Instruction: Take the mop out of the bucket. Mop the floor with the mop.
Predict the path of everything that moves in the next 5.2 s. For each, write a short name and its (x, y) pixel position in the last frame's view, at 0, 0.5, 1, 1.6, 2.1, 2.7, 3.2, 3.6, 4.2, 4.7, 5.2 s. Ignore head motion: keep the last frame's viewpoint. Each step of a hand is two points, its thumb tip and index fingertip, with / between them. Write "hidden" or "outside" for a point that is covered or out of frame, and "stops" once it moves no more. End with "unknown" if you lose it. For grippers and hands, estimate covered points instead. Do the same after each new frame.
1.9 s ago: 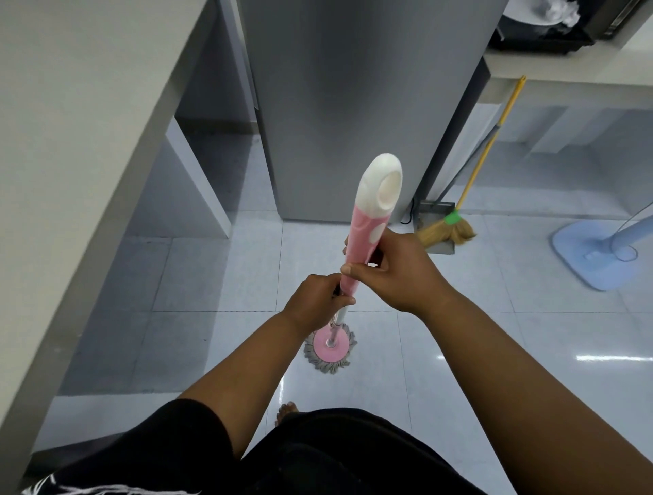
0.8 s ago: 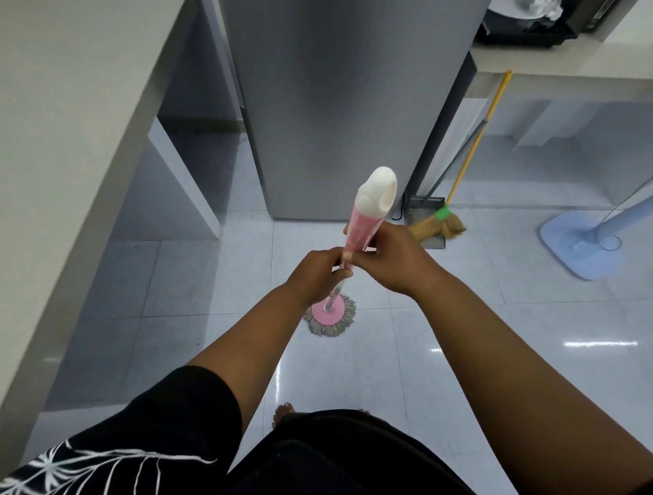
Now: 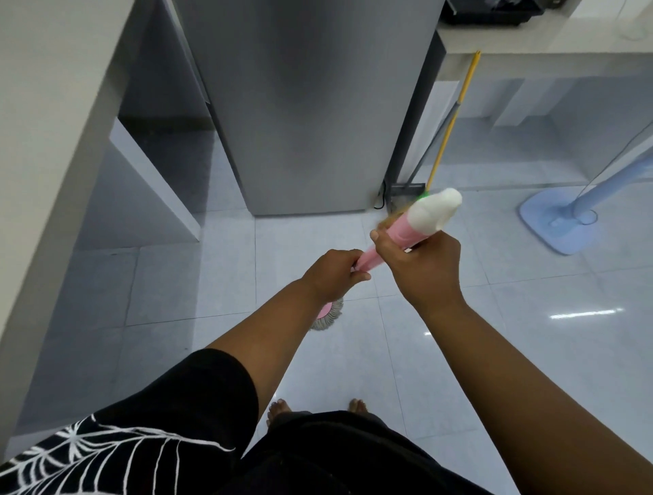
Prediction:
pink spin mop: (368, 261) (435, 304) (406, 319) (347, 325) (310, 312) (309, 313) (314, 280) (329, 264) (322, 269) (332, 254) (292, 251)
left hand: (367, 274)/(362, 269) (418, 307)/(411, 308) (380, 315)/(381, 309) (334, 325)/(329, 318) (307, 314)/(301, 316) (306, 317)/(302, 313) (311, 287)/(311, 287) (326, 272)/(328, 271) (319, 280)/(318, 279) (328, 265)/(329, 264) (292, 264)/(292, 263)
right hand: (374, 231)/(386, 231) (472, 296)/(481, 293) (443, 347)/(454, 312) (403, 321)/(401, 318) (357, 302)/(356, 305) (358, 290)/(353, 293) (355, 266)/(353, 267) (372, 241)/(368, 243) (370, 239)/(362, 243) (377, 227)/(371, 231) (301, 251)/(311, 235)

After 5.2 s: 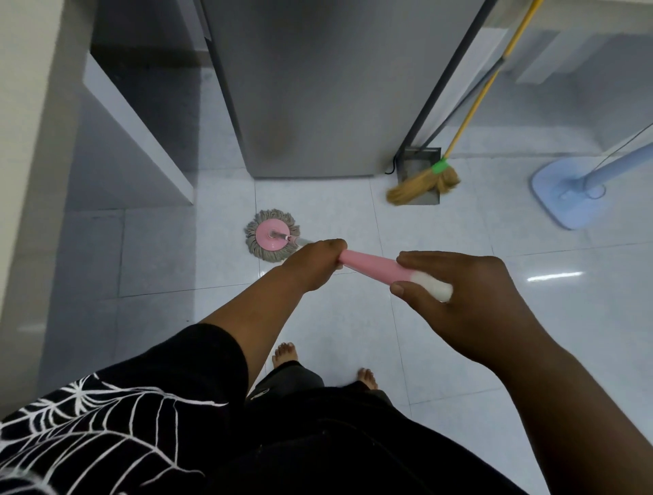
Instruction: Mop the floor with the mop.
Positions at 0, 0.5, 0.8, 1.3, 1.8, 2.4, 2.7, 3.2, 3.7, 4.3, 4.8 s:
pink spin mop: (350, 258) (332, 267) (341, 249) (323, 225) (236, 149) (225, 116) (222, 94) (167, 48) (169, 61) (217, 73) (163, 48)
left hand: (333, 261)/(334, 261) (323, 271)/(327, 256) (335, 256)/(331, 245) (318, 233)/(316, 219) (244, 167)/(245, 158) (232, 139)/(233, 129) (231, 120)/(230, 116) (179, 79)/(180, 72) (177, 87)/(181, 77) (231, 102)/(230, 99) (175, 79)/(177, 65)
right hand: (394, 283)/(399, 257) (367, 314)/(360, 278) (383, 284)/(367, 251) (366, 255)/(343, 218) (258, 157)/(234, 131) (241, 119)/(219, 93) (244, 79)/(223, 75) (181, 27)/(158, 17) (185, 48)/(165, 34) (231, 41)/(209, 43) (169, 34)/(158, 25)

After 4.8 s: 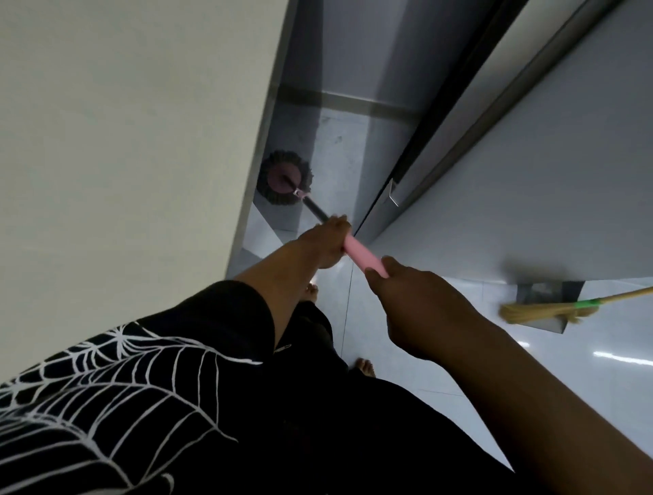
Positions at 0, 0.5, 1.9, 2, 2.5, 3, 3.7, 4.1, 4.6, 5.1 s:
pink spin mop: (352, 245) (346, 228) (346, 207) (339, 195) (356, 222) (418, 317) (381, 259) (329, 178) (333, 232) (396, 377)
left hand: (343, 249)/(345, 221) (334, 231)/(339, 213) (340, 209)/(350, 187) (328, 197)/(340, 174) (344, 225)/(352, 200) (403, 307)/(398, 289) (372, 258)/(371, 243) (321, 184)/(328, 170) (324, 232)/(333, 212) (387, 360)/(387, 338)
right hand: (394, 302)/(375, 269) (385, 277)/(366, 242) (363, 254)/(354, 229) (356, 237)/(347, 211) (378, 268)/(371, 247) (491, 402)/(454, 368) (419, 324)/(400, 275) (339, 213)/(332, 189) (353, 288)/(340, 261) outside/(415, 445)

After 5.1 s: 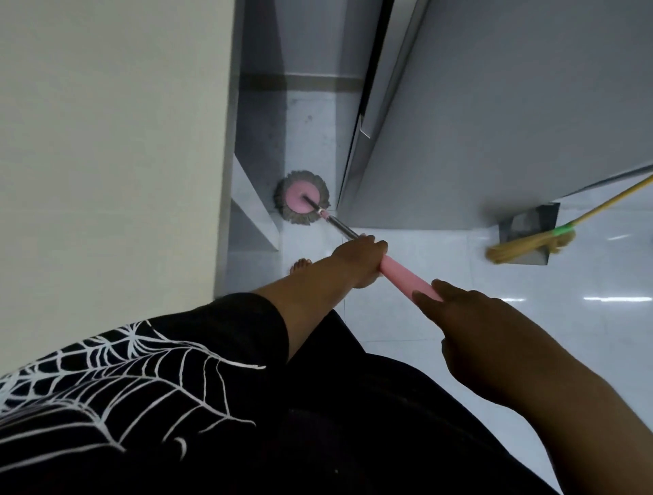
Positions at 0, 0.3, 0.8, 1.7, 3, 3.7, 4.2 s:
pink spin mop: (389, 266) (394, 266) (335, 176) (360, 224) (347, 155) (326, 136) (319, 167)
left hand: (381, 269)/(379, 253) (385, 268)/(386, 254) (330, 188)/(338, 172) (347, 229)/(353, 213) (338, 164)/(345, 149) (311, 150)/(321, 134) (303, 177)/(308, 160)
right hand: (439, 328)/(410, 294) (419, 328)/(399, 275) (349, 210)/(343, 189) (382, 275)/(374, 263) (359, 182)/(351, 172) (338, 160)/(330, 144) (342, 196)/(328, 179)

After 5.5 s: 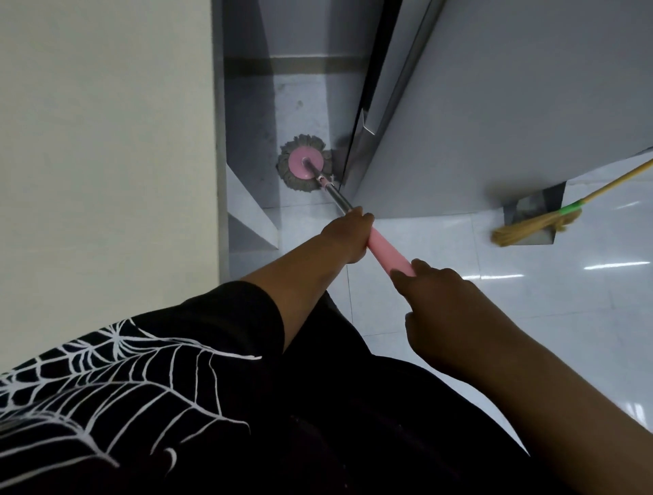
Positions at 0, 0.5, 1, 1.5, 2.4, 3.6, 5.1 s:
pink spin mop: (375, 242) (334, 152) (350, 188) (435, 313) (393, 244) (528, 360) (536, 458)
left hand: (360, 242)/(368, 220) (328, 155)/(329, 134) (348, 185)/(347, 169) (418, 305)/(411, 277) (381, 250)/(378, 226) (494, 347)/(474, 318) (501, 424)/(480, 400)
right hand: (396, 310)/(388, 283) (345, 186)/(338, 171) (372, 234)/(364, 224) (511, 413)/(479, 366) (453, 311)/(433, 264) outside/(611, 404) outside

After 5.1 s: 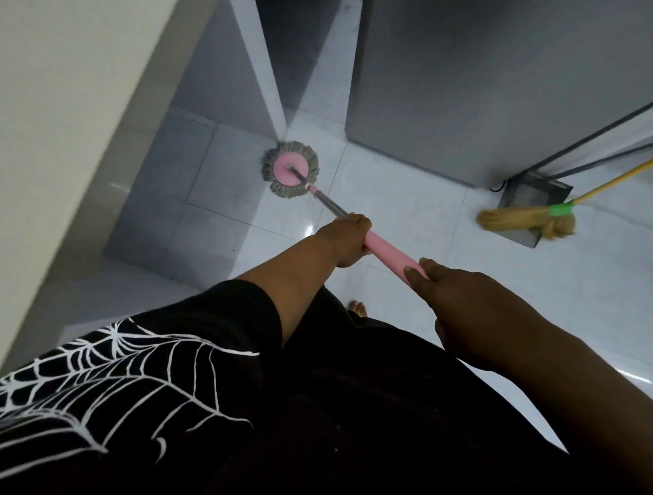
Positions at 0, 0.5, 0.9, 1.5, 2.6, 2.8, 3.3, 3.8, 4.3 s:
pink spin mop: (374, 243) (313, 195) (250, 135) (252, 140) (306, 205) (266, 177) (226, 145) (293, 206) (329, 249)
left hand: (370, 246)/(363, 228) (315, 203)/(308, 190) (256, 155)/(251, 142) (257, 161)/(249, 149) (309, 213)/(300, 195) (272, 190)/(263, 169) (234, 163)/(226, 142) (299, 215)/(287, 202) (331, 254)/(316, 238)
right hand: (434, 306)/(405, 262) (367, 242)/(337, 202) (287, 152)/(264, 124) (287, 156)/(270, 133) (370, 241)/(334, 211) (316, 204)/(288, 179) (260, 159)/(241, 137) (361, 231)/(325, 212) (415, 285)/(368, 265)

